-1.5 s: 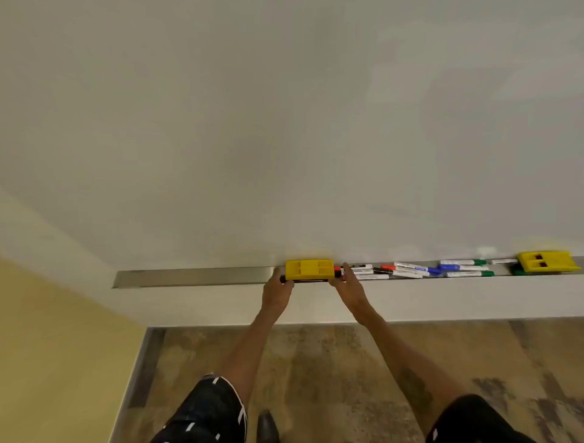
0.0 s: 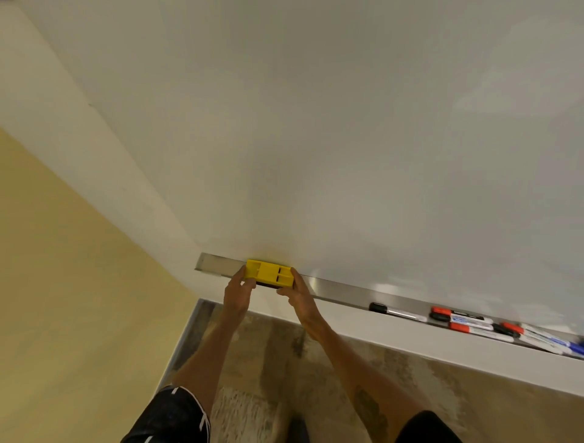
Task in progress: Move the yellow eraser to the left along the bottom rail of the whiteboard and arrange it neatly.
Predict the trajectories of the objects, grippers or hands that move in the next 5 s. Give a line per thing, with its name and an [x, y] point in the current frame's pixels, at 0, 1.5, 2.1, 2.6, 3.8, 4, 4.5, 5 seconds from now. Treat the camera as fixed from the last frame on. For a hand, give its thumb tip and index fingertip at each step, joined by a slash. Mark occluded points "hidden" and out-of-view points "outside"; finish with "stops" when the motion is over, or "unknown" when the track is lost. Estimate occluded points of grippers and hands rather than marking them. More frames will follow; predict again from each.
yellow whiteboard eraser: [269, 273] [244, 269] stops
left hand: [253, 279]/[253, 280] [315, 296]/[302, 270] [422, 337]/[401, 294] outside/[533, 330] outside outside outside outside
right hand: [275, 291]/[283, 272] [320, 303]/[331, 276] [444, 341]/[458, 311] outside outside outside outside outside

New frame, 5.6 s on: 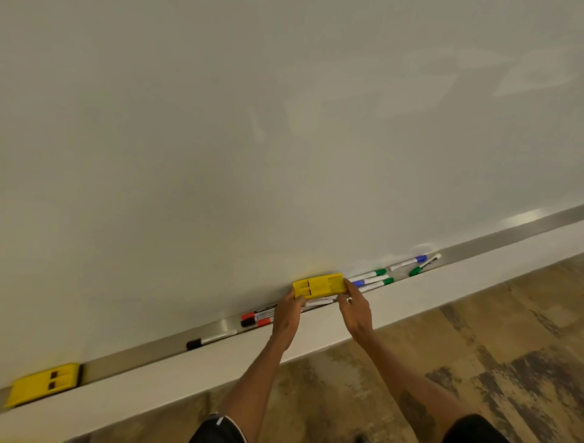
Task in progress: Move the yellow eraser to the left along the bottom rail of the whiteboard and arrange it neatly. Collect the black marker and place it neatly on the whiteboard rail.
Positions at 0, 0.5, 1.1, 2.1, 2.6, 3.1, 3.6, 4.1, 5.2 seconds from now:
yellow whiteboard eraser: [318, 286] [224, 321] [131, 359] [90, 370] stops
black-capped marker: [212, 339] [212, 339] [212, 339] [212, 339] [212, 339] [207, 341] [227, 360] [246, 365] [236, 356]
black-capped marker: [263, 316] [263, 316] [263, 316] [263, 316] [263, 316] [263, 316] [263, 316] [263, 316] [241, 326]
left hand: [304, 299]/[309, 293] [199, 339]/[208, 330] [104, 376]/[97, 368] [73, 402]/[53, 385] [154, 381]/[146, 367] [195, 375]/[194, 374] [217, 354]/[222, 351] [237, 355]/[240, 354] [226, 350]/[229, 347]
right hand: [340, 293]/[345, 282] [243, 331]/[250, 312] [136, 375]/[146, 348] [94, 389]/[106, 356] [197, 345]/[195, 330] [222, 339]/[214, 335] [240, 361]/[235, 349] [264, 320]/[260, 316] [246, 332]/[238, 323]

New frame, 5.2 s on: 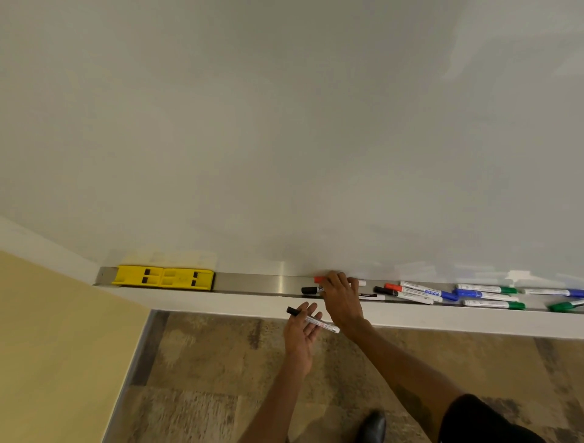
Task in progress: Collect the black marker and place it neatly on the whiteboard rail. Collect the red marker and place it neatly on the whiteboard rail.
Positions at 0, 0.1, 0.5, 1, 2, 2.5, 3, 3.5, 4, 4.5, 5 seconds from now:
black-capped marker: [313, 320] [310, 319] [311, 308] [337, 321] [331, 315] [277, 305] [248, 291] [236, 288] stops
black-capped marker: [322, 290] [318, 290] [314, 299] [337, 313] [332, 306] [279, 298] [250, 284] [237, 283] stops
black-capped marker: [403, 296] [403, 296] [403, 296] [398, 296] [336, 300] [280, 292] [253, 277] [241, 275] [237, 277] stops
left hand: [307, 312]/[308, 309] [304, 311]/[305, 307] [309, 304]/[314, 299] [332, 312]/[334, 307] [330, 304]/[330, 299] [270, 295]/[272, 290] [241, 285]/[250, 290] [229, 304]/[235, 303] [233, 313]/[238, 311] [293, 326]/[296, 325] [336, 324]/[336, 322]
right hand: [328, 300]/[322, 287] [327, 297]/[318, 287] [318, 310]/[308, 294] [395, 307]/[390, 291] [340, 308]/[332, 296] [301, 301]/[299, 292] [268, 284]/[267, 279] [248, 278]/[254, 281] [252, 292]/[251, 290] [350, 306]/[356, 289] [373, 304]/[365, 295]

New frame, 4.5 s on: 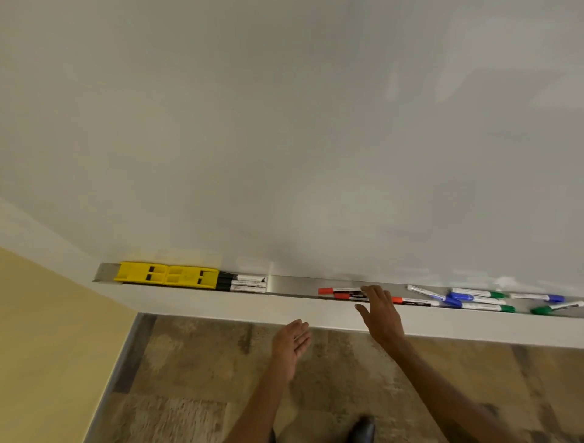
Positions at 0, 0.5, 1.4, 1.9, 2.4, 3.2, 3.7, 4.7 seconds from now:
red-capped marker: [358, 298] [357, 298] [327, 332] [342, 328] [354, 341] [327, 322] [308, 311] [292, 292]
red-capped marker: [342, 290] [342, 290] [344, 296] [349, 323] [363, 336] [333, 316] [312, 305] [294, 286]
red-capped marker: [414, 301] [414, 301] [414, 301] [414, 301] [414, 302] [335, 310] [314, 299] [296, 280]
left hand: [303, 324]/[304, 324] [345, 323]/[343, 321] [323, 321]/[325, 316] [343, 317]/[345, 312] [355, 329]/[357, 323] [327, 312]/[329, 309] [303, 300]/[308, 296] [293, 305]/[295, 308]
right hand: [358, 306]/[362, 290] [378, 305]/[371, 296] [359, 301]/[348, 290] [366, 323]/[357, 314] [421, 309]/[412, 297] [358, 308]/[351, 301] [337, 305]/[335, 300] [312, 283]/[313, 279]

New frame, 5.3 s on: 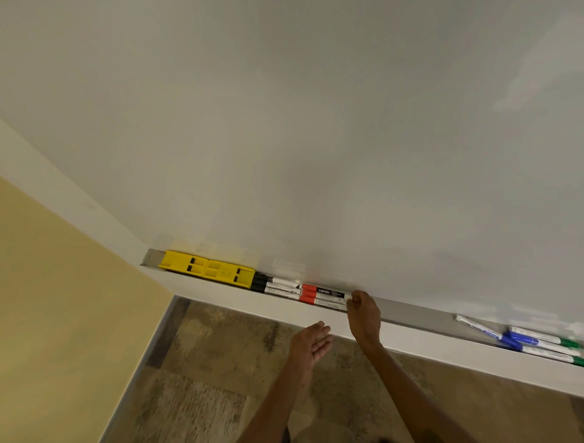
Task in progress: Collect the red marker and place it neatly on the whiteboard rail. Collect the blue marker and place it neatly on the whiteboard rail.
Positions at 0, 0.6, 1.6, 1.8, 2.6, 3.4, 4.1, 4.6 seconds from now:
blue-capped marker: [489, 332] [489, 332] [479, 330] [481, 328] [474, 354] [466, 377] [468, 360] [475, 370]
blue-capped marker: [543, 344] [543, 344] [543, 344] [543, 344] [543, 344] [529, 345] [477, 348] [479, 365]
left hand: [325, 325]/[326, 326] [349, 331]/[349, 330] [445, 379]/[439, 378] [438, 368]/[436, 363] [486, 350]/[484, 349] [474, 365]/[468, 358] [477, 356]/[472, 347] [478, 359]/[476, 354]
right hand: [353, 304]/[351, 305] [391, 317]/[389, 309] [509, 352]/[499, 341] [497, 344]/[495, 332] [490, 362]/[490, 349] [525, 351]/[521, 344] [485, 347]/[476, 335] outside/[582, 347]

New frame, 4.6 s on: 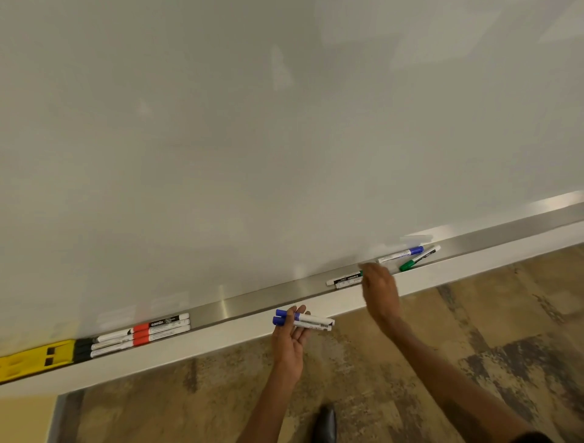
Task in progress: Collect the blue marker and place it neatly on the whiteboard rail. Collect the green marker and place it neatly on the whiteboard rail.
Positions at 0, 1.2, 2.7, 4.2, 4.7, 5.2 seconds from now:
blue-capped marker: [302, 324] [301, 328] [223, 318] [216, 320] stops
blue-capped marker: [306, 318] [305, 321] [226, 311] [215, 312] stops
blue-capped marker: [401, 254] [343, 275] [225, 306] [214, 305] stops
left hand: [293, 316]/[296, 311] [292, 319]/[295, 313] [217, 320]/[228, 322] [226, 333]/[232, 332] [287, 327]/[292, 325] [314, 318]/[318, 318]
right hand: [367, 279]/[362, 266] [354, 279]/[356, 269] [243, 306]/[239, 302] [261, 302]/[259, 292] [366, 294]/[361, 280] [365, 286]/[357, 277]

